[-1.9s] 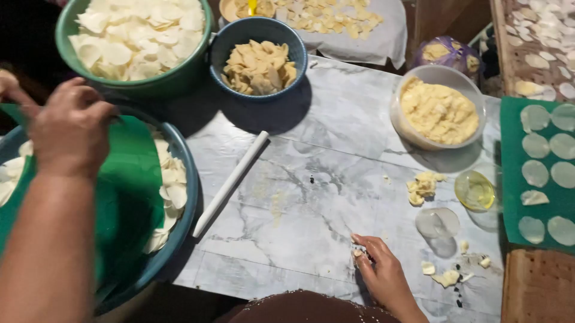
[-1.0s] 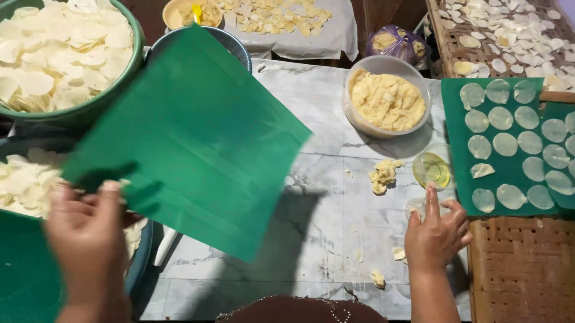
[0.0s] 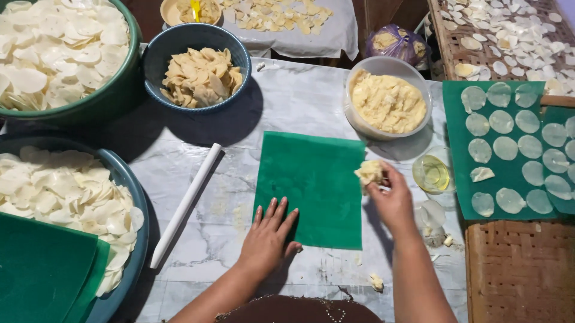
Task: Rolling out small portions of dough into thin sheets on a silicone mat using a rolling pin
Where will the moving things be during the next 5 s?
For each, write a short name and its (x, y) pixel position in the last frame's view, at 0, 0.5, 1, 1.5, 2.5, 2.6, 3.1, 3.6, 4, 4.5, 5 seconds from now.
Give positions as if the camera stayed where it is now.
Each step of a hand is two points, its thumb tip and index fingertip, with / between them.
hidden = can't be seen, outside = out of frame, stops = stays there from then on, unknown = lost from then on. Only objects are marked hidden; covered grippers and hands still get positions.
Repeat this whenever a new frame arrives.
small portion of dough: (369, 173) (319, 196) (319, 196) (321, 186) (322, 191) (323, 189) (306, 190) (312, 190) (307, 198) stops
white rolling pin: (186, 205) (186, 205) (186, 205) (186, 205) (195, 199) (194, 201) (220, 206) (234, 221) (302, 188) (303, 195) (304, 197)
left hand: (299, 245)/(296, 210) (304, 239)/(299, 213) (283, 230)/(301, 218) (284, 230)/(302, 218) (208, 204)/(194, 181) (196, 196)/(190, 179) (224, 212)/(222, 189) (244, 213)/(249, 199) (303, 192)/(306, 174) (290, 181)/(285, 160) (295, 221)/(287, 188)
right hand: (367, 187)/(377, 163) (412, 155)/(421, 159) (381, 177)/(383, 169) (322, 187)/(326, 176) (324, 198)/(325, 187) (325, 198)/(328, 187) (307, 203)/(310, 178) (327, 194)/(323, 175) (325, 181)/(332, 184) (329, 190)/(336, 189) (322, 207)/(333, 192)

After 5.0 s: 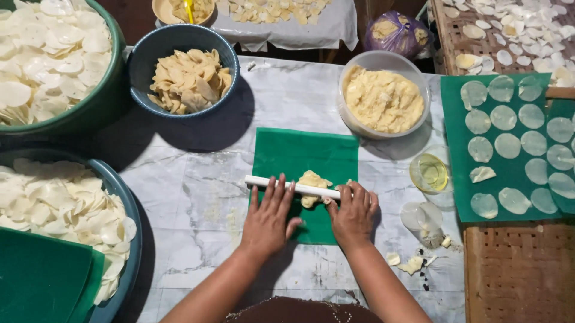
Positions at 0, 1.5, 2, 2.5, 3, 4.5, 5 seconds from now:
left hand: (299, 214)/(291, 180) (288, 233)/(296, 213) (297, 223)/(288, 208) (292, 160)/(277, 137) (288, 174)/(281, 148) (283, 183)/(274, 160) (306, 224)/(300, 197)
right hand: (327, 199)/(339, 183) (297, 156)/(316, 131) (344, 202)/(329, 187) (325, 170)/(345, 151) (339, 197)/(334, 178) (330, 188)/(340, 198) (329, 186)/(338, 191)

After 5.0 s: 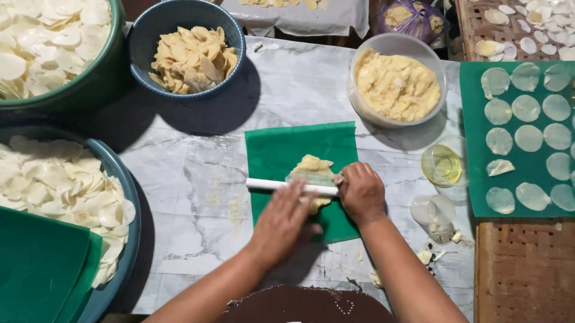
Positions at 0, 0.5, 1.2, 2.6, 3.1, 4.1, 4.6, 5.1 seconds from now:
green silicone mat: (304, 184) (314, 173) (308, 195) stops
small portion of dough: (314, 179) (314, 179) (314, 179) (314, 179) (314, 179) (315, 193) stops
white rolling pin: (307, 188) (321, 156) (318, 166) (321, 162) (320, 166) (342, 192) (328, 194) (313, 198)
left hand: (312, 216)/(306, 189) (287, 227)/(299, 218) (295, 152)/(288, 132) (303, 226)/(277, 191) (305, 226)/(278, 191) (320, 218)/(317, 212) (267, 177)/(279, 158) (295, 178)/(287, 152)
right hand: (336, 178)/(346, 184) (355, 175)/(343, 154) (344, 175)/(336, 150) (305, 145)/(311, 122) (313, 169)/(318, 141) (365, 219)/(360, 194) (360, 211)/(349, 191) (334, 202)/(341, 176)

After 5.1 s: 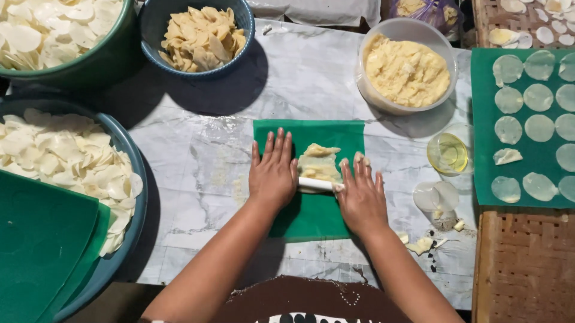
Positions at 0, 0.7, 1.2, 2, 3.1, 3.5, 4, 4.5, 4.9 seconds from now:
white rolling pin: (314, 184) (321, 182) (318, 181) (316, 174) (316, 178) (314, 201) (313, 198) (314, 169) (312, 167)
left hand: (297, 163)/(290, 137) (287, 178)/(294, 166) (299, 163)/(292, 135) (296, 148)/(283, 125) (296, 155)/(286, 130) (289, 196)/(287, 168) (287, 194)/(285, 167) (277, 168)/(284, 152) (293, 156)/(283, 132)
right hand: (335, 189)/(343, 164) (349, 194)/(342, 176) (340, 177)/(353, 153) (337, 163)/(350, 143) (336, 165)/(347, 141) (331, 208)/(342, 176) (336, 206)/(340, 178) (342, 188)/(342, 163) (330, 169)/(345, 142)

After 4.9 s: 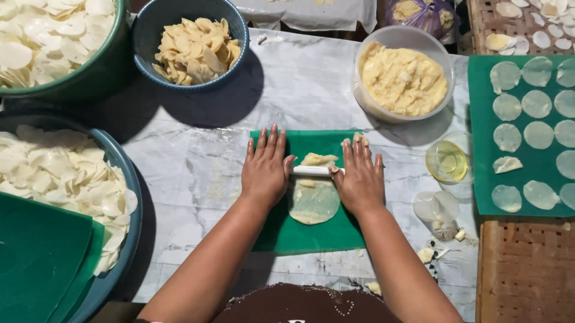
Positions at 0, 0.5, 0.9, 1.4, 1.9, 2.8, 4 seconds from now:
white rolling pin: (313, 170) (318, 194) (322, 179) (318, 178) (312, 178) (315, 193) (315, 199)
left hand: (293, 160)/(284, 135) (274, 198)/(270, 178) (286, 213)/(271, 180) (292, 164)/(277, 142) (284, 170)/(275, 145) (292, 186)/(288, 157) (293, 181)/(285, 155)
right hand: (331, 172)/(346, 145) (350, 207)/(340, 186) (363, 204)/(353, 180) (341, 183)/(351, 156) (336, 182)/(350, 153) (335, 199)/(350, 171) (338, 185)/(347, 162)

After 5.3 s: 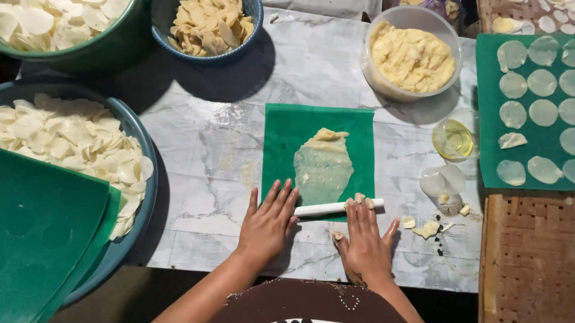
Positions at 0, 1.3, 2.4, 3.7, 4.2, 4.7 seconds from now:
white rolling pin: (322, 209) (313, 161) (321, 129) (318, 132) (314, 142) (318, 139)
left hand: (293, 213)/(297, 185) (290, 152)/(285, 126) (295, 125)/(300, 118) (286, 187)/(269, 155) (286, 192)/(273, 161) (287, 193)/(274, 163)
right hand: (339, 228)/(350, 197) (331, 169)/(340, 140) (347, 142)/(340, 126) (308, 145)/(309, 117) (301, 145)/(305, 118) (305, 140)/(310, 112)

